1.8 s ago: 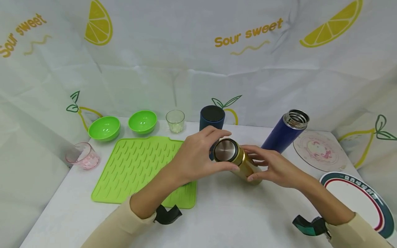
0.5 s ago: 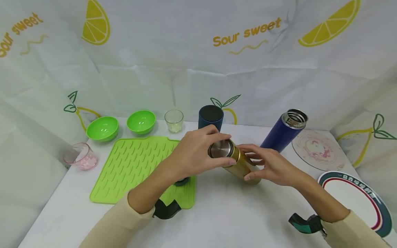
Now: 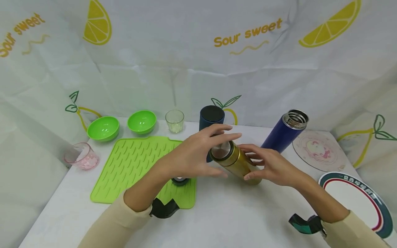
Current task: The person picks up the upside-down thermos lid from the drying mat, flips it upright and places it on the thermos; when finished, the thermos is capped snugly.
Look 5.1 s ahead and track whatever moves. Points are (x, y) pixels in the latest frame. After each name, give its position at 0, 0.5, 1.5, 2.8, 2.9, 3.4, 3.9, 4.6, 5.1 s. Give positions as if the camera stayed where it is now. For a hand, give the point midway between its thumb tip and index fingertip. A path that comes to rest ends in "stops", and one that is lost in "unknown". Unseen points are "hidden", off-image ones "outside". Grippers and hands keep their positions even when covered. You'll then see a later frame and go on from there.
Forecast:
gold thermos: (242, 166) (242, 166) (241, 166) (241, 167) (241, 168) (241, 169) (242, 167) (242, 146) (244, 141)
gold lid with silver top: (223, 151) (222, 152) (222, 152) (220, 154) (220, 154) (221, 154) (226, 150) (247, 124) (255, 118)
left hand: (237, 153) (235, 152) (236, 155) (235, 159) (234, 160) (234, 162) (229, 157) (185, 164) (182, 168)
right hand: (245, 163) (245, 163) (244, 164) (243, 166) (244, 166) (243, 166) (245, 165) (250, 144) (251, 139)

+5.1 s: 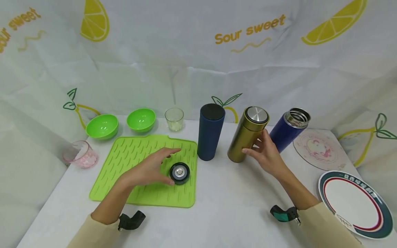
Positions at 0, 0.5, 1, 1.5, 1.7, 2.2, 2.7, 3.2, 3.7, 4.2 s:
blue and black lid: (179, 173) (179, 172) (177, 169) (188, 160) (198, 158) (218, 164) (220, 163) (219, 160) stops
left hand: (182, 167) (184, 174) (184, 172) (196, 164) (206, 161) (223, 165) (224, 163) (220, 156) (222, 162) (222, 164)
right hand: (252, 138) (252, 137) (256, 137) (271, 143) (263, 150) (234, 167) (233, 168) (234, 168) (235, 161) (232, 166)

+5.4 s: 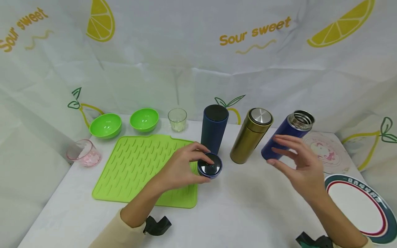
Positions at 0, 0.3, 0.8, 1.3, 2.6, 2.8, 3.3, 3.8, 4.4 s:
blue and black lid: (210, 166) (206, 168) (204, 170) (203, 168) (238, 155) (245, 155) (244, 156) stops
bright blue thermos: (287, 134) (287, 134) (286, 136) (286, 137) (268, 170) (265, 175) stops
left hand: (216, 174) (213, 176) (212, 178) (211, 175) (244, 162) (253, 162) (253, 163) (253, 161) (255, 161)
right hand: (277, 151) (316, 130) (297, 136) (295, 138) (275, 172) (268, 174) (265, 171) stops

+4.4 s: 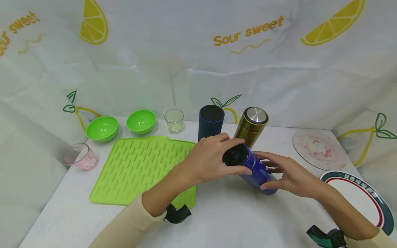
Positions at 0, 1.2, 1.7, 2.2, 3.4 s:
blue and black lid: (237, 156) (236, 159) (236, 161) (232, 163) (233, 162)
left hand: (251, 160) (248, 159) (248, 164) (245, 167) (245, 174)

